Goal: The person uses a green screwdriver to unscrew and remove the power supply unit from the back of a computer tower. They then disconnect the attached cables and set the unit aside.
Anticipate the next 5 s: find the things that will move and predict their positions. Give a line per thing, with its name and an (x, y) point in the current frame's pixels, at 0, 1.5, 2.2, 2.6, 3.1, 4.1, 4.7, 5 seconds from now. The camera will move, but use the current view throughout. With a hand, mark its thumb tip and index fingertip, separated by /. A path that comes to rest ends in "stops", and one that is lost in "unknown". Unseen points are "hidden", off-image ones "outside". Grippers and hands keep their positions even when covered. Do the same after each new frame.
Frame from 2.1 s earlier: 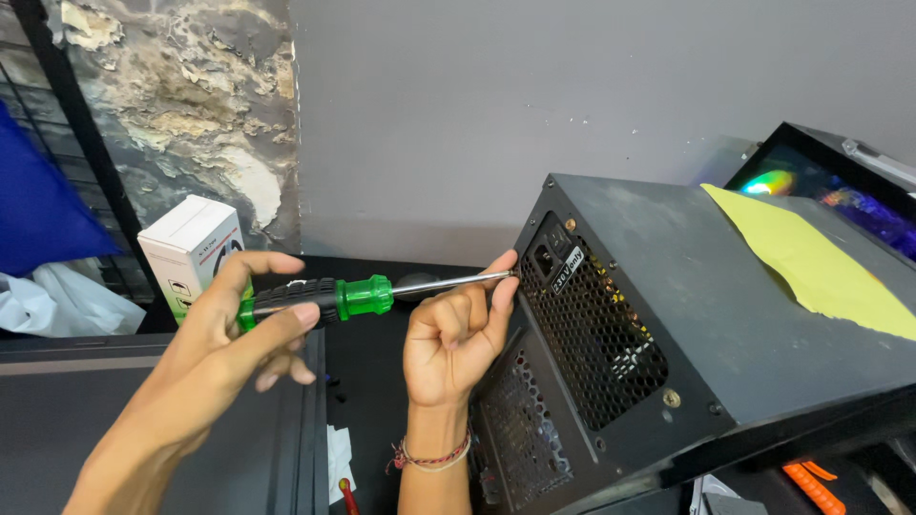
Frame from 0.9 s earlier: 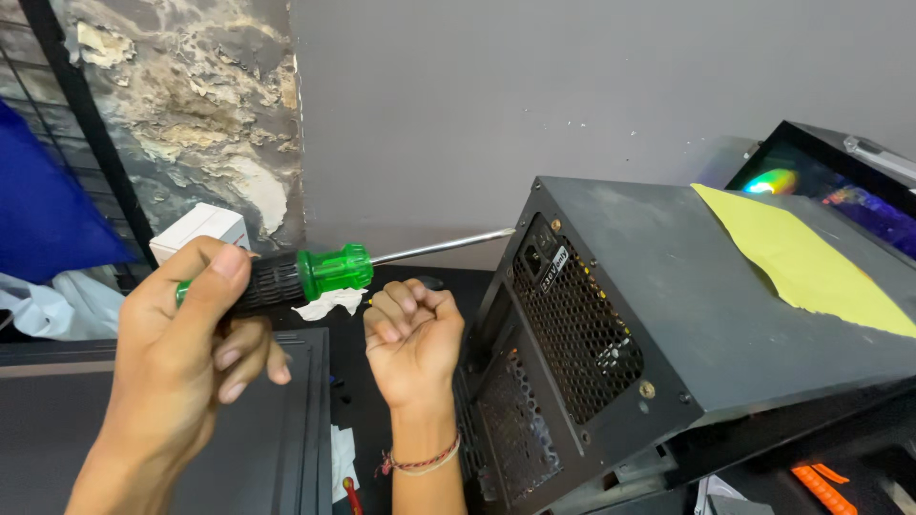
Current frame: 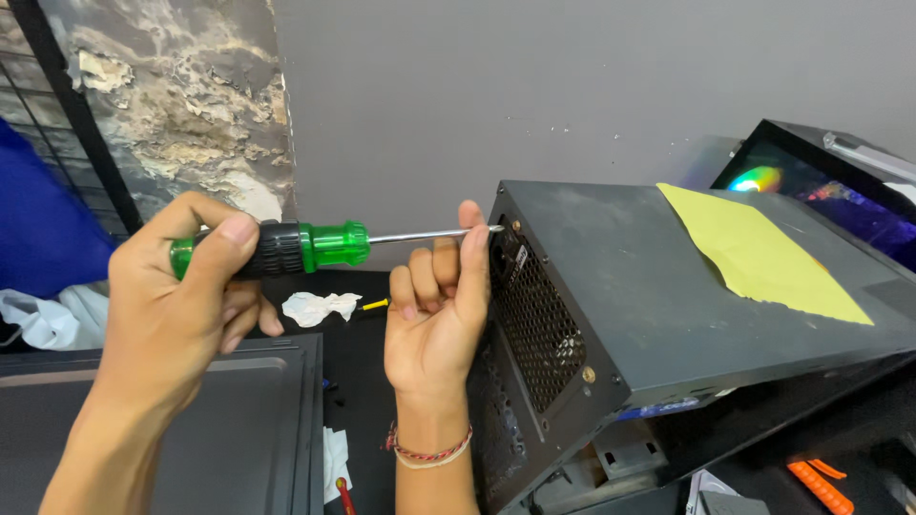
550W power supply unit: (538, 316) (538, 316) (538, 316) (538, 316) (538, 316) (538, 316) (538, 316) (633, 343)
left hand: (248, 227)/(240, 266) (255, 214)/(274, 235) (249, 221)/(241, 284) (245, 226)/(248, 218) (255, 227)/(248, 226) (277, 291)/(216, 231) (255, 283)/(191, 237) (249, 294)/(232, 191)
right hand: (483, 244)/(465, 215) (490, 241)/(465, 230) (491, 241)/(465, 232) (492, 238)/(463, 236) (492, 240)/(465, 237) (499, 376)/(453, 398) (623, 431)/(603, 471) (627, 393)/(603, 436)

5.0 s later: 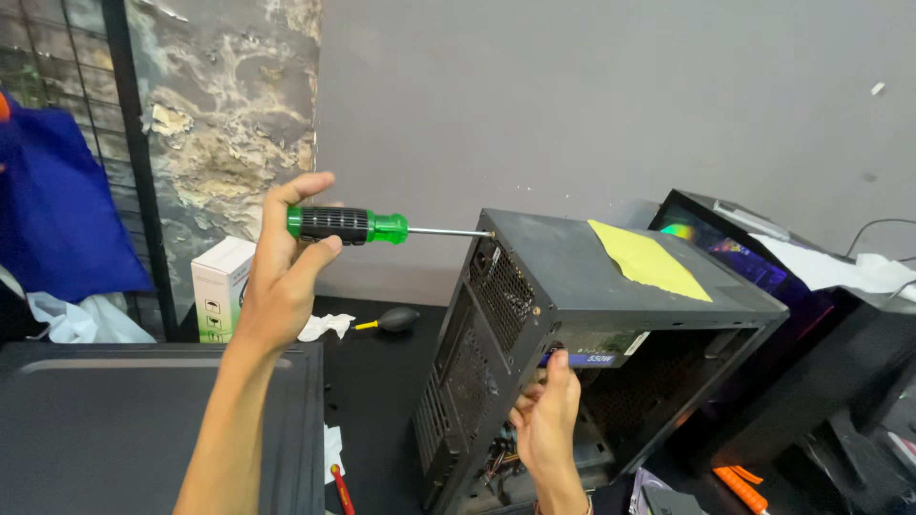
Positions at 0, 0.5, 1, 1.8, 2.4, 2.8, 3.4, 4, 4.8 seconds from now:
green and black screwdriver: (386, 227) (388, 221) (385, 223) (388, 227) (386, 235) (386, 236) (384, 243) (382, 244) (370, 245)
left hand: (332, 248)/(328, 190) (347, 229)/(324, 170) (342, 211)/(333, 212) (361, 251)/(333, 218) (346, 232)/(329, 214) (370, 269)/(335, 225) (379, 289)/(348, 253) (380, 270)/(371, 277) (419, 253)/(448, 239)

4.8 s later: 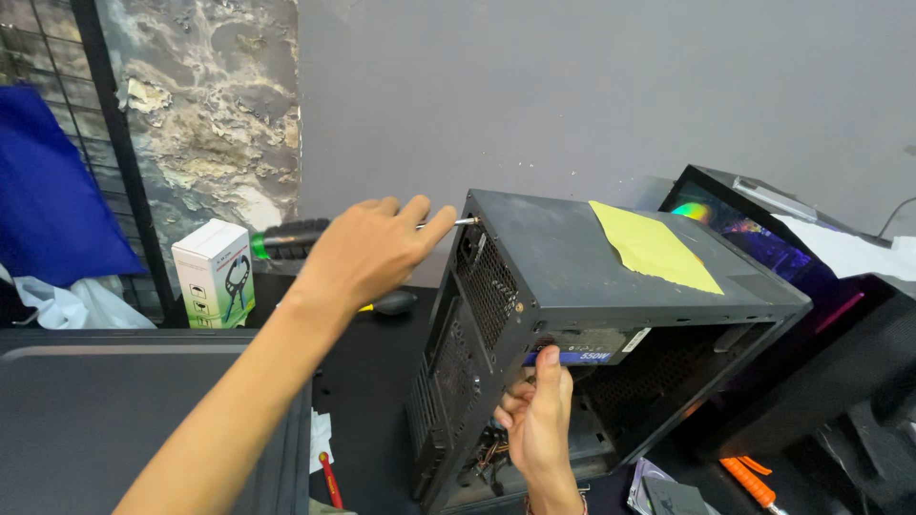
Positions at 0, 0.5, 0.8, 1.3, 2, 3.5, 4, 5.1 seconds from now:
green and black screwdriver: (351, 233) (348, 251) (346, 264) (341, 207) (342, 435) (429, 477) hidden (374, 422)
small metal screw: (474, 220) (477, 225) (480, 250) (486, 293) (496, 370) (551, 429) (562, 425) hidden
left hand: (404, 241)/(436, 227) (464, 235)/(456, 222) (471, 235)/(466, 227) (453, 226)/(457, 226) (492, 397)/(477, 393) (493, 472)/(537, 435) (560, 455)/(565, 441) (403, 469)/(377, 416)
right hand: (557, 355)/(540, 394) (556, 356)/(538, 394) (556, 356)/(542, 398) (553, 355)/(539, 400) (541, 384)/(517, 412) (546, 407)/(548, 414) (556, 426)/(525, 432) (575, 420)/(544, 427)

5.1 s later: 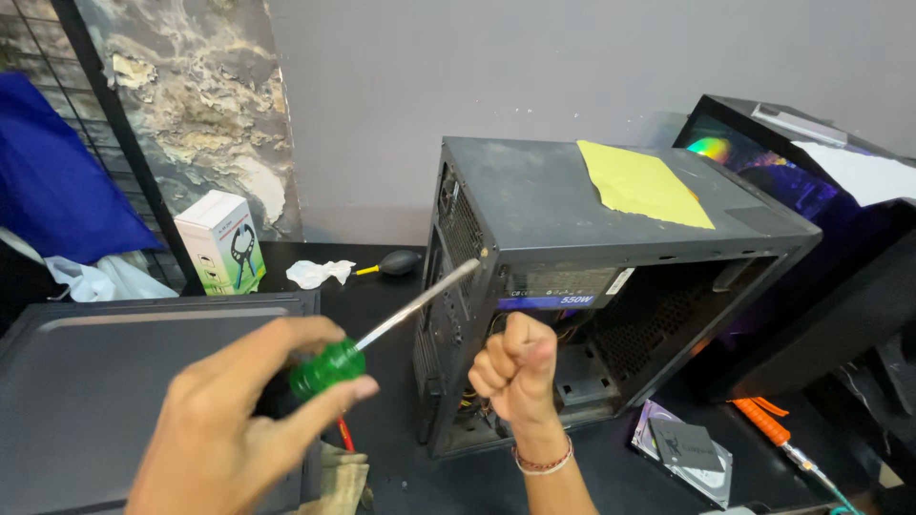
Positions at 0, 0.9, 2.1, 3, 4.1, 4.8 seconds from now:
green and black screwdriver: (339, 360) (321, 302) (337, 276) (345, 303) (343, 288) (341, 290)
550W power supply unit: (537, 260) (533, 262) (548, 267) stops
small metal screw: (484, 252) (484, 252) (505, 264) stops
left hand: (370, 402)/(341, 355) (335, 332)/(332, 296) (360, 313)/(359, 280) (305, 381)/(316, 288) (244, 294)/(208, 252) (238, 291)/(198, 261)
right hand: (548, 356)/(527, 367) (550, 295)/(509, 301) (563, 305)/(519, 299) (551, 307)/(527, 318) (549, 307)/(537, 329) (547, 303)/(533, 335)

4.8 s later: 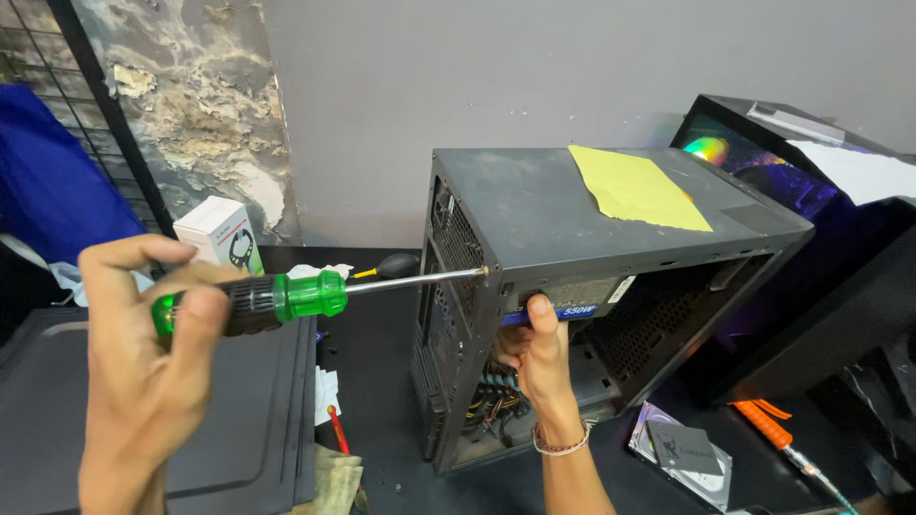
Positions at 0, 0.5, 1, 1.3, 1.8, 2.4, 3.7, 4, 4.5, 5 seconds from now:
small metal screw: (485, 270) (486, 273) (487, 273) (486, 275) (484, 270) (487, 273) (504, 268) (506, 266) (509, 262) (511, 257)
left hand: (212, 298)/(176, 269) (245, 362)/(155, 265) (270, 359)/(185, 268) (247, 299)/(226, 271) (249, 316)/(206, 276) (236, 281)/(231, 271) (248, 387)/(163, 289) (240, 286)/(233, 293) (256, 292)/(264, 315) (265, 317)/(296, 265)
right hand: (533, 306)/(522, 338) (534, 309)/(533, 341) (535, 308)/(541, 348) (534, 310)/(538, 350) (530, 306)/(537, 346) (535, 309)/(535, 347) (551, 307)/(514, 320) (550, 306)/(509, 317) (557, 302)/(518, 321) (555, 300)/(514, 317)

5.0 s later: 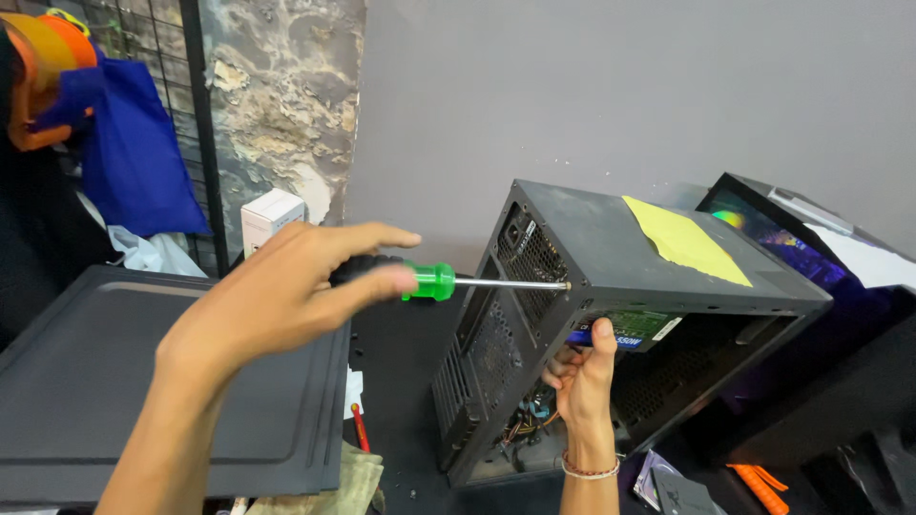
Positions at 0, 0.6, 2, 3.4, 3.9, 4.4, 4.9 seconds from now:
green and black screwdriver: (434, 282) (434, 293) (438, 298) (446, 322) (428, 329) (391, 362) hidden
550W power supply unit: (594, 302) (592, 301) (598, 315) (595, 346) (588, 357) stops
left hand: (413, 290)/(423, 255) (410, 329)/(414, 313) (413, 330)/(404, 310) (564, 315)/(545, 301) (530, 309)/(551, 297) (527, 337)/(526, 323) (565, 490)/(565, 483)
right hand: (604, 331)/(560, 342) (598, 326)/(570, 355) (645, 339)/(596, 363) (628, 374)/(579, 392) (618, 389)/(581, 417) (614, 393)/(572, 421) (622, 390)/(582, 417)

